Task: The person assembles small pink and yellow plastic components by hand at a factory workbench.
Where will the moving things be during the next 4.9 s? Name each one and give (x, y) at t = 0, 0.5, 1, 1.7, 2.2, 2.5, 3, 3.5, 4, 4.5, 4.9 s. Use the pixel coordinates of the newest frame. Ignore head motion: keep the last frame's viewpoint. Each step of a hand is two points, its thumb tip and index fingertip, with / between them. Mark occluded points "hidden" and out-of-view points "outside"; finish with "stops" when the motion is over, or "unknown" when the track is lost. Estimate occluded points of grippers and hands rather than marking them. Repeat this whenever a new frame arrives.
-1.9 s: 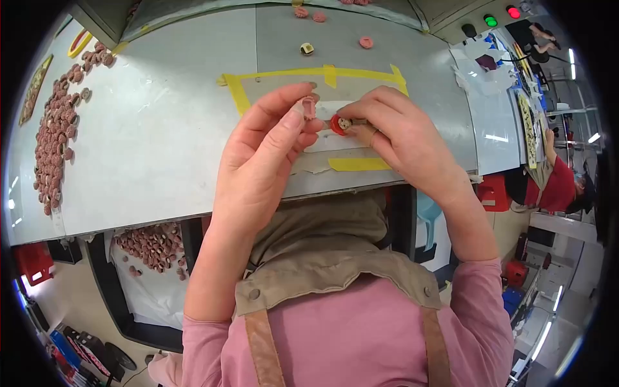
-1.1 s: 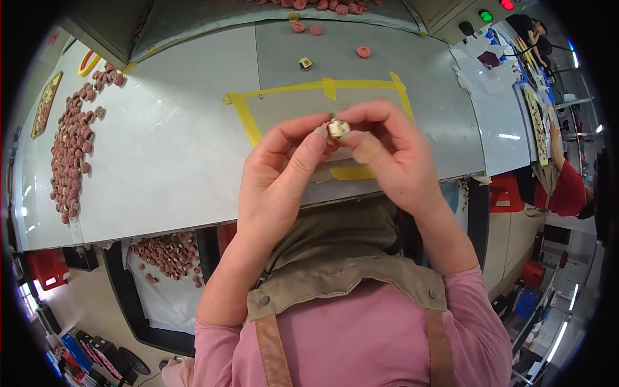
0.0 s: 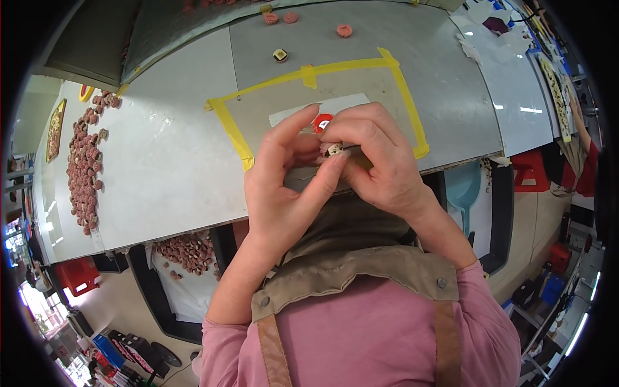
pink plastic cap: (271, 17) (271, 17) (265, 31) (252, 152) (250, 158) (282, 129) (266, 134) (269, 136) (296, 133) (317, 140) (316, 152)
cream and brown toy head: (280, 55) (280, 55) (311, 72) (355, 101) (358, 111) (360, 120) (308, 137) (309, 134) (307, 136) (327, 144) (324, 154)
left hand: (333, 162)/(308, 107) (131, 142)/(127, 127) (257, 28)/(256, 16) (241, 131)/(244, 111) (241, 158)/(241, 125) (249, 147)/(260, 115) (224, 155)/(237, 123) (223, 154)/(236, 127) (266, 159)/(270, 134) (303, 162)/(297, 126) (326, 168)/(288, 116)
right hand: (337, 154)/(329, 135) (375, 83)/(368, 59) (270, 72)/(256, 61) (365, 102)/(361, 89) (352, 104)/(350, 95) (365, 136)/(354, 119) (304, 148)/(292, 135) (309, 146)/(295, 136) (300, 154)/(290, 135) (321, 166)/(319, 134) (323, 162)/(315, 146)

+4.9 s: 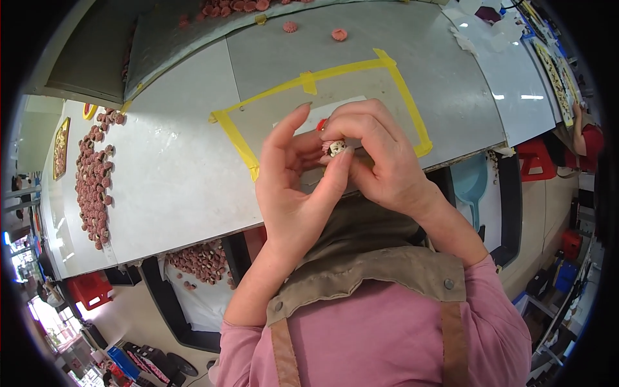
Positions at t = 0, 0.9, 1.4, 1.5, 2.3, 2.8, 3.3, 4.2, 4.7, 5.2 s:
metal tray with yellow tape: (555, 82) (555, 82) (555, 82) (555, 82) (555, 82) (548, 70) (553, 95) (510, 90) (519, 48) (519, 5)
batch of cream and brown toy heads: (572, 84) (572, 84) (572, 84) (572, 84) (572, 84) (557, 71) (562, 96) (494, 62) (421, 11) (389, 8)
left hand: (344, 159)/(300, 107) (101, 135)/(102, 124) (213, 33)/(222, 11) (332, 14)/outside (478, 111)/(491, 93) (484, 116)/(496, 96) (486, 114)/(495, 96) (416, 7)/(435, 21) (383, 0)/(403, 13) outside/(411, 17)
right hand: (339, 153)/(331, 136) (319, 159)/(310, 142) (331, 142)/(328, 130) (410, 123)/(401, 109) (560, 121)/(556, 120) (560, 120)/(557, 117) (563, 141)/(560, 140) (589, 164)/(580, 144) unknown

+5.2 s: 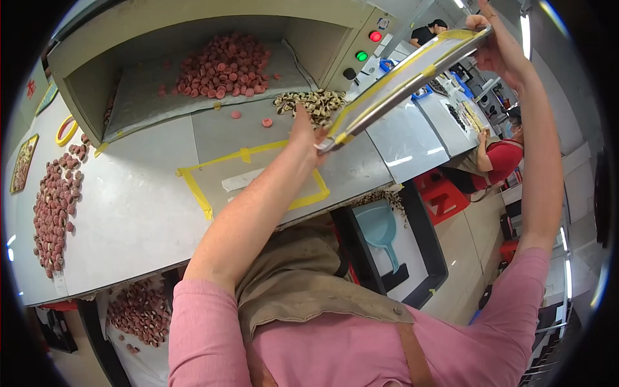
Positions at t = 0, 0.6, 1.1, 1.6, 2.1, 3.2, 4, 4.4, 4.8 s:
metal tray with yellow tape: (404, 87) (477, 177) (455, 150) (449, 132) stops
batch of cream and brown toy heads: (309, 104) (309, 104) (309, 104) (309, 104) (309, 104) (299, 111) (317, 112) stops
handful of pink plastic caps: hidden hidden hidden hidden hidden hidden (243, 95) (247, 110) (242, 117)
left hand: (302, 101)/(328, 114) (351, 110)/(341, 108) (296, 110)/(287, 101) (256, 129)/(248, 118) (251, 130)/(251, 117) (267, 127)/(271, 118) (218, 104)/(220, 94) stops
right hand: (499, 17)/(488, 36) (527, 220)/(524, 217) (475, 183)/(476, 182) (464, 151)/(460, 146) (536, 202)/(536, 219) (317, 104)/(322, 88) (247, 72)/(252, 66) (261, 89)/(260, 81) (253, 98)/(247, 91)

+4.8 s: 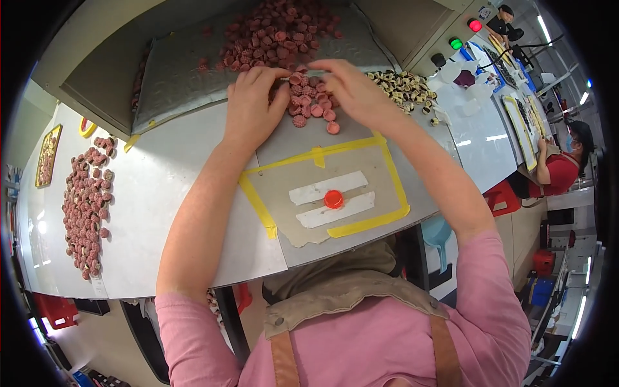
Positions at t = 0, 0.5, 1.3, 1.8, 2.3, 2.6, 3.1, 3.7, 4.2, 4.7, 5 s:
pink plastic cap: hidden hidden (262, 156) (280, 176) (300, 200) (300, 200) (298, 203) (301, 207) (318, 208) (334, 206) (335, 211)
cream and brown toy head: hidden hidden hidden (360, 125) (369, 151) (364, 151) (364, 152) (326, 199) (344, 200) (342, 206) (341, 212)
left hand: (285, 89)/(286, 74) (316, 112)/(312, 100) (263, 158)/(264, 139) (394, 364)/(407, 349) (289, 206)/(300, 180) (287, 204)/(296, 179) (286, 210)/(293, 185) (290, 214)/(295, 189) (314, 217)/(315, 194) (332, 215)/(331, 194) (331, 221)/(330, 200)
right hand: (328, 78)/(317, 67) (357, 97)/(353, 88) (371, 106)/(367, 94) (372, 124)/(365, 114) (376, 152)/(366, 139) (375, 159)/(364, 145) (371, 157)/(366, 148) (337, 205)/(330, 196) (348, 207)/(341, 194) (351, 210)/(346, 193) (344, 225)/(344, 206)

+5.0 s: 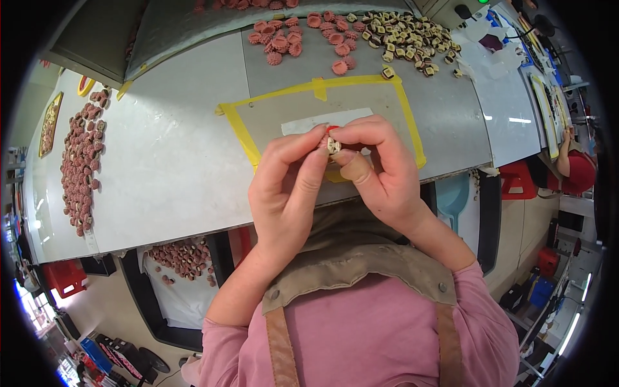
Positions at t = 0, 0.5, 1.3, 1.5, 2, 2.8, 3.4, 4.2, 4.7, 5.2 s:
pink plastic cap: (326, 144) (345, 154) hidden hidden hidden hidden hidden hidden hidden hidden
cream and brown toy head: (334, 146) (351, 159) hidden hidden hidden hidden hidden hidden hidden hidden
pink plastic cap: (339, 68) (339, 68) (339, 68) (339, 68) (243, 115) (284, 138) (305, 144) (322, 165) hidden hidden
cream and brown toy head: (387, 72) (387, 72) (387, 72) (381, 73) (381, 100) (330, 134) (339, 132) (330, 169) (264, 143) hidden
left hand: (320, 158)/(320, 130) (354, 169)/(333, 121) (155, 107)/(152, 84) (315, 74)/(319, 55) (240, 112)/(253, 93) (251, 149)/(267, 118) (281, 153)/(294, 132) (334, 180)/(308, 125) (257, 151)/(248, 129) (242, 68)/(236, 41)
right hand: (337, 164)/(337, 137) (340, 165)/(346, 145) (421, 103)/(416, 88) (397, 80)/(391, 64) (389, 109)/(381, 93) (334, 143)/(330, 131) (340, 143)/(336, 127) (325, 180)/(328, 153) (350, 136)/(343, 102) (359, 59)/(353, 42)

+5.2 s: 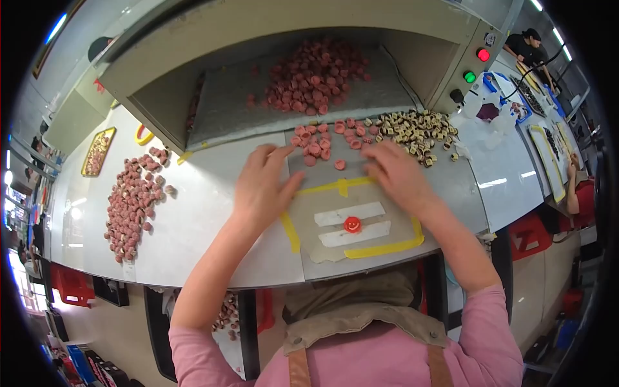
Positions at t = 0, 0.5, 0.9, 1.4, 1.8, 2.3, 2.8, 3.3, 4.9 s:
pink plastic cap: hidden hidden (313, 223) (316, 227) (313, 225) (316, 224) (320, 225) (339, 231) hidden
cream and brown toy head: hidden (382, 163) (380, 192) (383, 197) (374, 199) (350, 226) (346, 222) (356, 227) hidden
left hand: (290, 174)/(286, 152) (297, 163)/(299, 148) (306, 226)/(314, 208) (306, 230)/(315, 211) (299, 227)/(313, 209) (304, 228)/(315, 208) (311, 231)/(317, 212) (333, 237)/(340, 219) (251, 185)/(248, 166)
right hand: (373, 167)/(368, 154) (383, 169)/(380, 158) (388, 200)/(379, 189) (391, 201)/(383, 188) (386, 203)/(377, 190) (363, 226)/(355, 216) (354, 229)/(352, 221) (363, 231)/(359, 219) (395, 149)/(392, 136)

